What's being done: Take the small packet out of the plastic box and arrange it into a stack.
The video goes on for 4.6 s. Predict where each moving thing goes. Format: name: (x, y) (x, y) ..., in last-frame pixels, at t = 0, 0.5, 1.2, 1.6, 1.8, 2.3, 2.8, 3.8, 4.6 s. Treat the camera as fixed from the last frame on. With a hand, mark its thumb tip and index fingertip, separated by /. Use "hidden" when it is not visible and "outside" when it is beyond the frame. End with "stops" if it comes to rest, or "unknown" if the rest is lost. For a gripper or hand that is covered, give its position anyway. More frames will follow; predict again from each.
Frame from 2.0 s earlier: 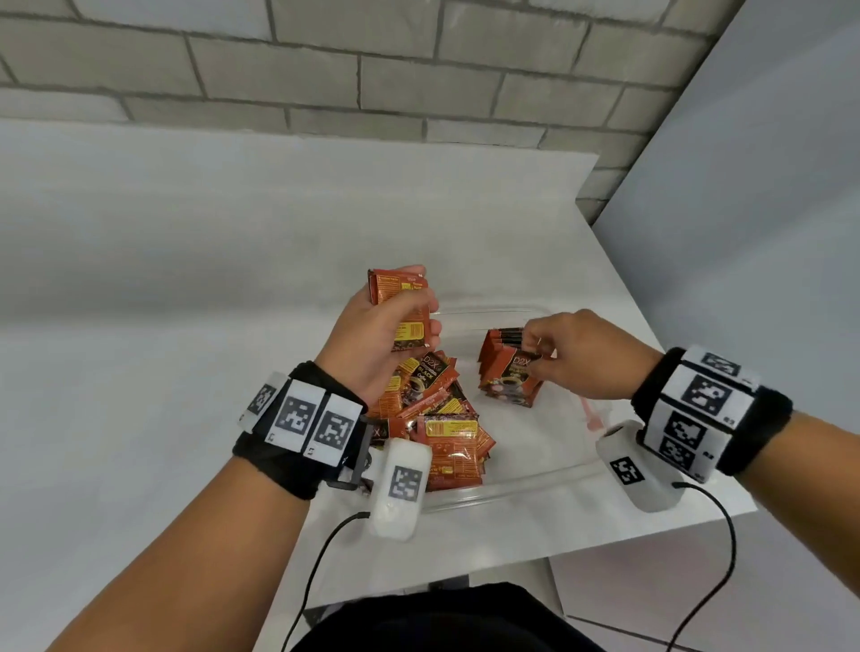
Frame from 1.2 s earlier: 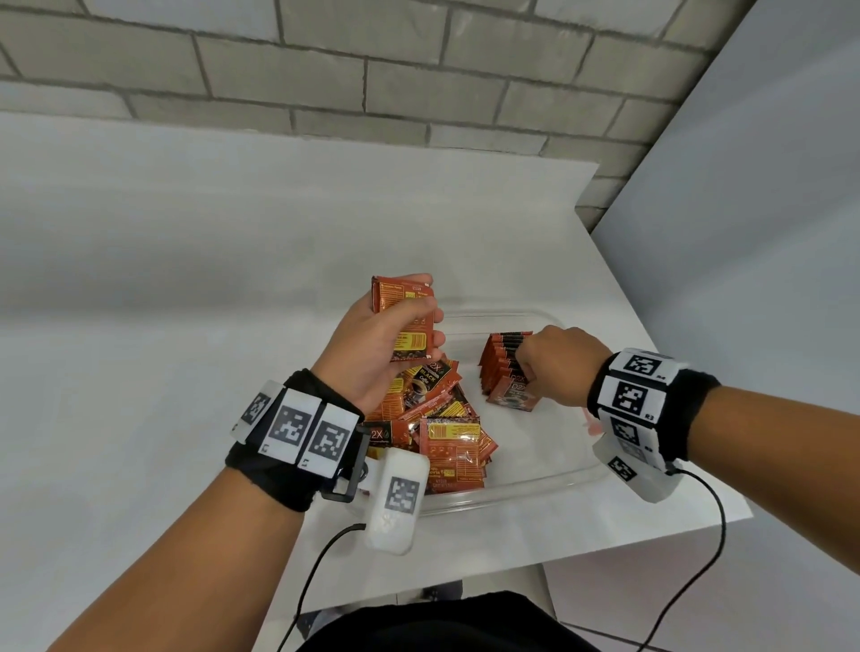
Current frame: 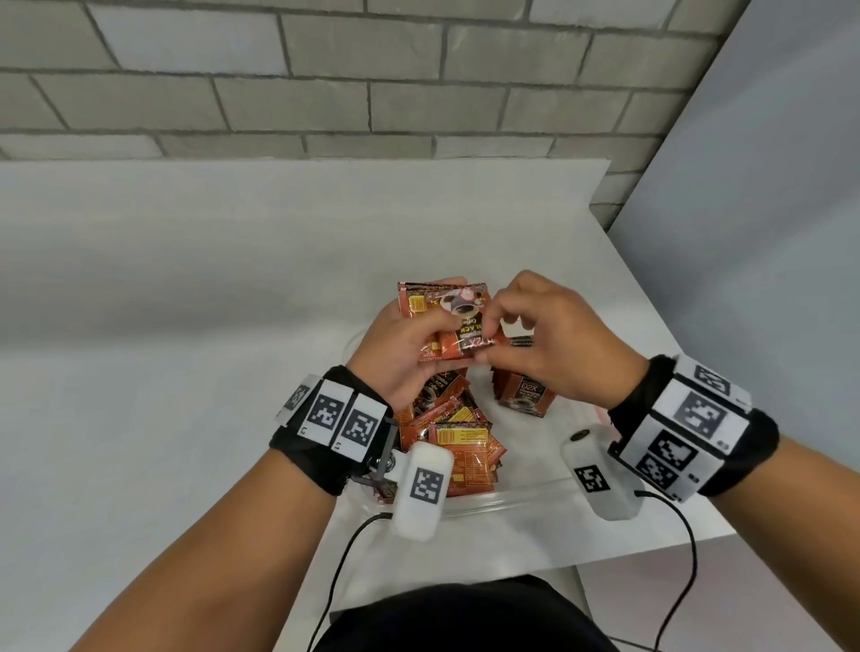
thin stack of orange coffee packets: (430, 315) (432, 296) (411, 318) (414, 321) (413, 322) (414, 321) (431, 324) (450, 313) (418, 323)
orange coffee packet: (460, 320) (470, 302) (523, 390) (528, 394) (523, 397) (524, 397) (528, 400) (528, 400) hidden
orange coffee packet: hidden hidden hidden hidden hidden hidden (441, 334) (490, 327) (530, 403)
left hand: (464, 316)/(473, 301) (476, 320)/(476, 275) (446, 304)/(443, 281) (444, 305)/(445, 284) (442, 304)/(444, 284) (440, 303)/(443, 284) (448, 309)/(455, 301) (482, 314)/(482, 304) (439, 304)/(446, 295)
right hand: (474, 355)/(483, 338) (486, 319)/(501, 295) (532, 372)/(531, 370) (544, 375)/(543, 376) (545, 385)/(542, 381) (546, 385)/(539, 378) (498, 314)/(497, 298) (503, 316)/(493, 300) (555, 384)/(558, 386)

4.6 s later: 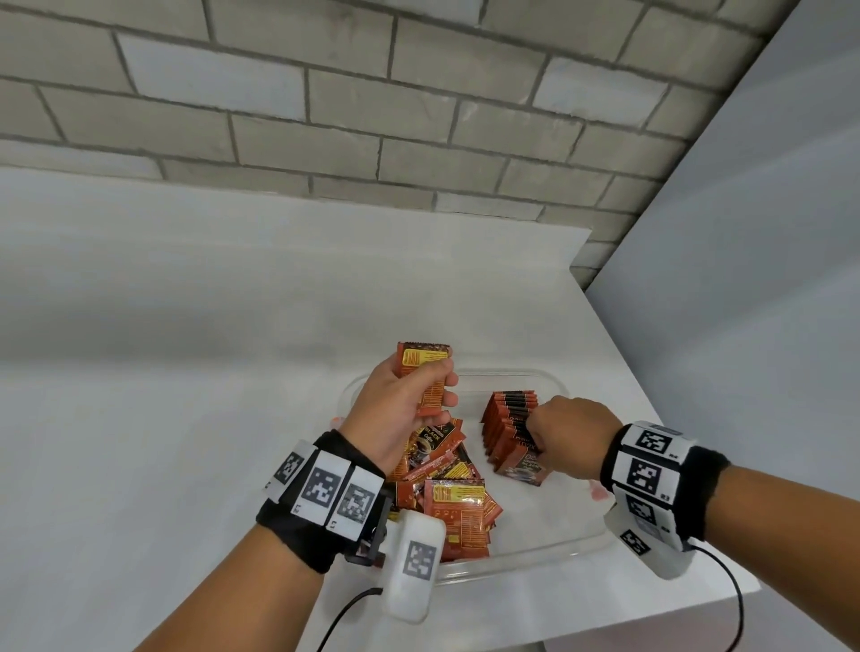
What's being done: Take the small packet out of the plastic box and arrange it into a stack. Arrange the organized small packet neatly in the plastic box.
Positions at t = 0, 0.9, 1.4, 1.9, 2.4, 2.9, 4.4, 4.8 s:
thin stack of orange coffee packets: (425, 375) (493, 360) (525, 383) (538, 466) (529, 465) (525, 465) hidden hidden
thick stack of orange coffee packets: hidden hidden hidden hidden hidden hidden (446, 496) (440, 395)
left hand: (448, 359)/(454, 349) (498, 366)/(491, 344) (515, 379)/(524, 368) (515, 380)/(505, 401) (520, 391)/(525, 410) (518, 392)/(522, 407) (345, 422)/(341, 410) (369, 345)/(376, 342)
right hand: (547, 443)/(550, 445) (499, 355)/(512, 341) (535, 365)/(520, 330) (559, 462)/(552, 459) (548, 442)/(548, 448) (541, 446)/(540, 439) (428, 507)/(428, 476) (461, 400)/(449, 372)

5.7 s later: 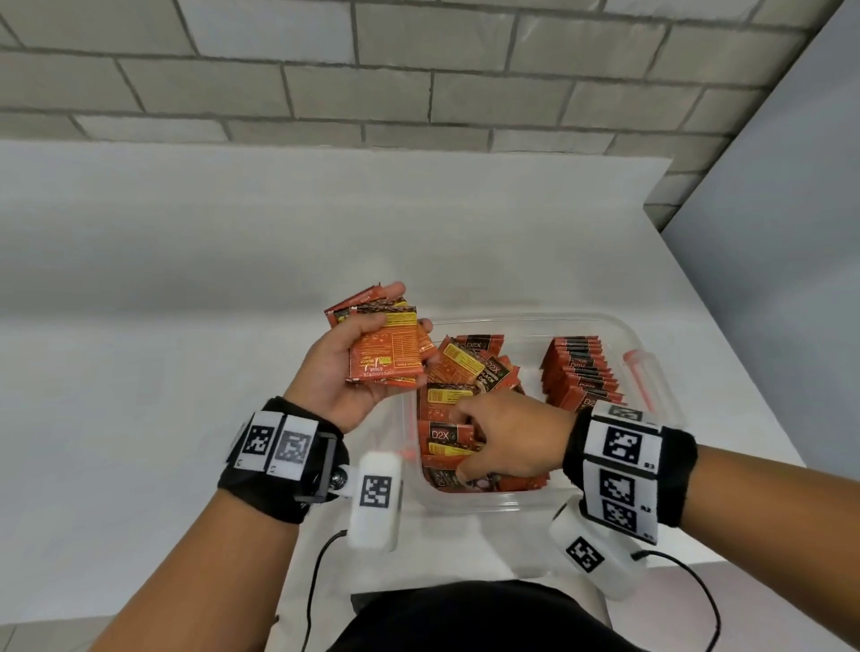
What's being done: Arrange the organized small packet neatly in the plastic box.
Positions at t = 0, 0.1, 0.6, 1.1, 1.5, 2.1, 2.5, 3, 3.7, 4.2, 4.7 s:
thick stack of orange coffee packets: (382, 341) (379, 341) (428, 344) (501, 326) (498, 323) (503, 320) (510, 328) (522, 332) (522, 325) (515, 316) (509, 295)
small bunch of orange coffee packets: (494, 468) (492, 467) (513, 341) (529, 333) (535, 329) (571, 310) (584, 311) (594, 315) (591, 314) (578, 317) (574, 298)
left hand: (386, 317)/(410, 289) (383, 317)/(405, 289) (441, 317)/(456, 296) (520, 319)/(539, 302) (519, 321)/(528, 265) (530, 344)/(533, 301) (539, 345)/(539, 314) (540, 351)/(542, 315) (513, 340)/(522, 312) (516, 317)/(517, 293) (499, 287)/(512, 267)
right hand: (449, 472)/(451, 429) (452, 470)/(462, 448) (518, 337)/(512, 336) (534, 309)/(512, 267) (527, 329)/(530, 282) (561, 304)/(568, 310) (577, 300)/(573, 299) (584, 309)/(573, 283) (581, 308)/(573, 288) (566, 311)/(560, 296) (561, 290)/(551, 288)

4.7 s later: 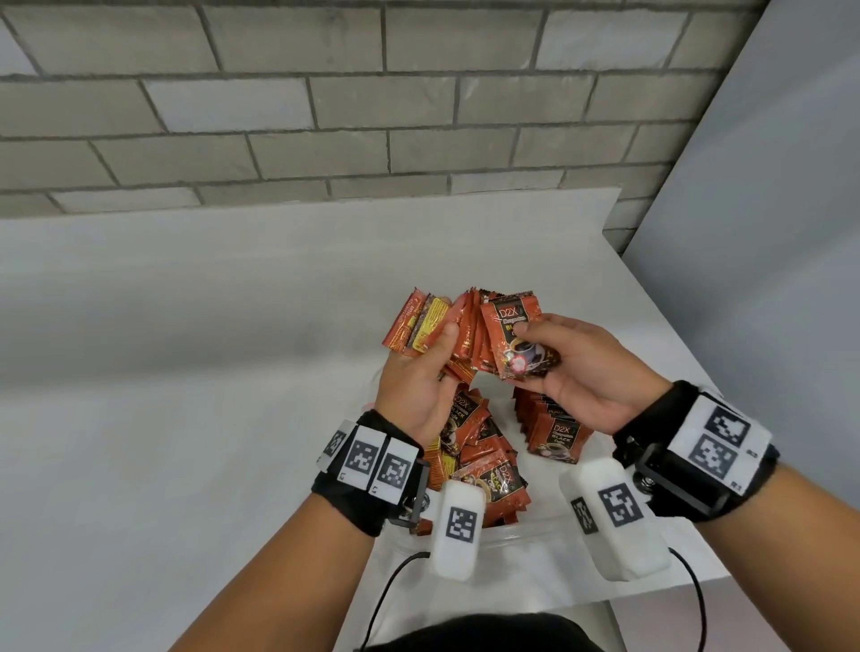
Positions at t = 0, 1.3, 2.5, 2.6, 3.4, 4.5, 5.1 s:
thick stack of orange coffee packets: (464, 333) (473, 371) (486, 366) (485, 367) (494, 386) (436, 371) (429, 376)
orange coffee packet: hidden hidden hidden hidden (528, 372) (553, 436) (554, 441)
left hand: (453, 327)/(465, 306) (490, 357)/(504, 364) (498, 340)/(507, 327) (496, 347)/(507, 317) (518, 388)/(538, 359) (439, 351)/(449, 321) (431, 359)/(447, 325)
right hand: (511, 325)/(502, 324) (469, 396)/(481, 274) (473, 421)/(463, 286) (474, 414)/(463, 286) (519, 363)/(505, 331) (563, 428)/(566, 431) (575, 431)/(574, 424)

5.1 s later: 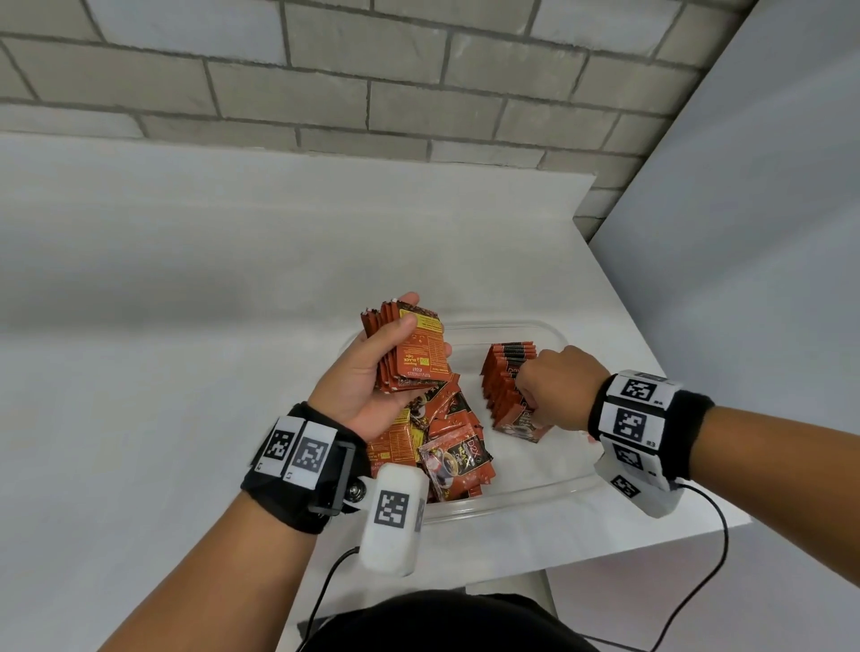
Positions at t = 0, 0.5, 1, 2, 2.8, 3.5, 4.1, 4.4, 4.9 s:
thick stack of orange coffee packets: (408, 345) (413, 345) (444, 352) (423, 346) (415, 345) (445, 354) (440, 355) (425, 349) (425, 350)
orange coffee packet: (422, 344) (427, 343) (471, 352) (511, 398) (523, 423) (530, 427) (530, 427) hidden hidden
orange coffee packet: hidden hidden hidden (435, 349) (425, 347) (458, 354) (501, 359) (528, 406) (530, 432)
left hand: (416, 326)/(428, 294) (422, 329)/(430, 295) (468, 333)/(477, 304) (444, 334)/(447, 300) (431, 326)/(437, 297) (461, 348)/(469, 303) (460, 331)/(469, 308) (440, 322)/(449, 302) (442, 324)/(452, 303)
right hand: (541, 408)/(541, 401) (529, 408)/(534, 386) (474, 343)/(472, 297) (522, 395)/(522, 383) (544, 407)/(553, 408) (508, 359)/(508, 342) (506, 345)/(500, 327) (538, 404)/(547, 397) (543, 423)/(549, 418)

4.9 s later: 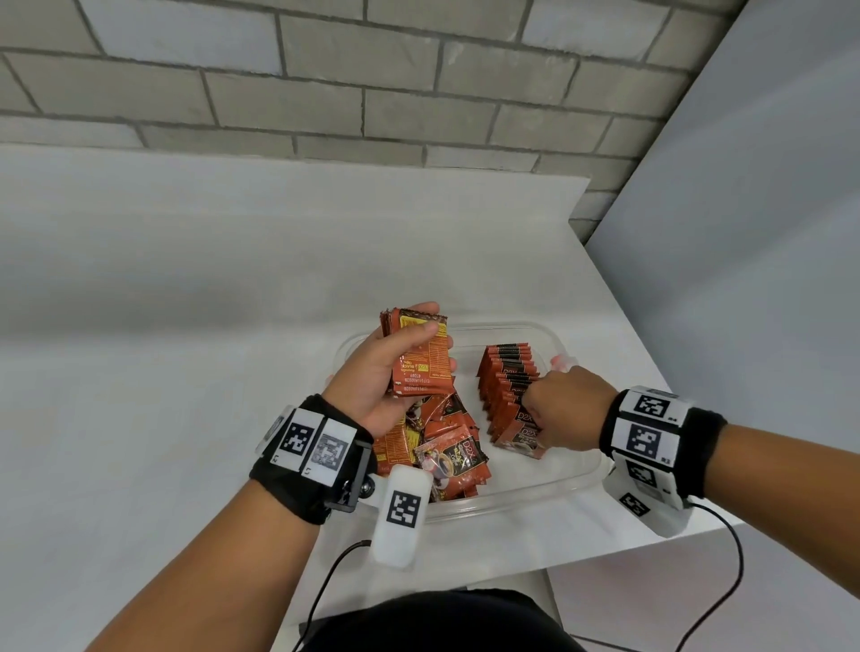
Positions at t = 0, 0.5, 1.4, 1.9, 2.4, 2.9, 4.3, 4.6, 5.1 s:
thick stack of orange coffee packets: (418, 352) (420, 355) (440, 371) (417, 353) (419, 354) (423, 359) (436, 368) stops
orange coffee packet: (423, 352) (425, 355) (459, 372) (454, 350) (504, 391) (527, 432) stops
orange coffee packet: hidden hidden hidden hidden hidden hidden (470, 376) (479, 338) (468, 370)
left hand: (434, 327)/(444, 306) (435, 330)/(444, 310) (477, 358)/(477, 326) (438, 353)/(452, 302) (450, 338)/(448, 304) (445, 338)/(450, 308) (467, 351)/(469, 329) (447, 306)/(466, 319) (465, 369)/(463, 319)
right hand: (538, 424)/(544, 419) (532, 422)/(540, 407) (465, 360)/(461, 314) (464, 385)/(461, 357) (514, 387)/(515, 378) (544, 419)/(545, 423) (476, 362)/(467, 316) (477, 342)/(498, 326) (473, 352)/(461, 310)

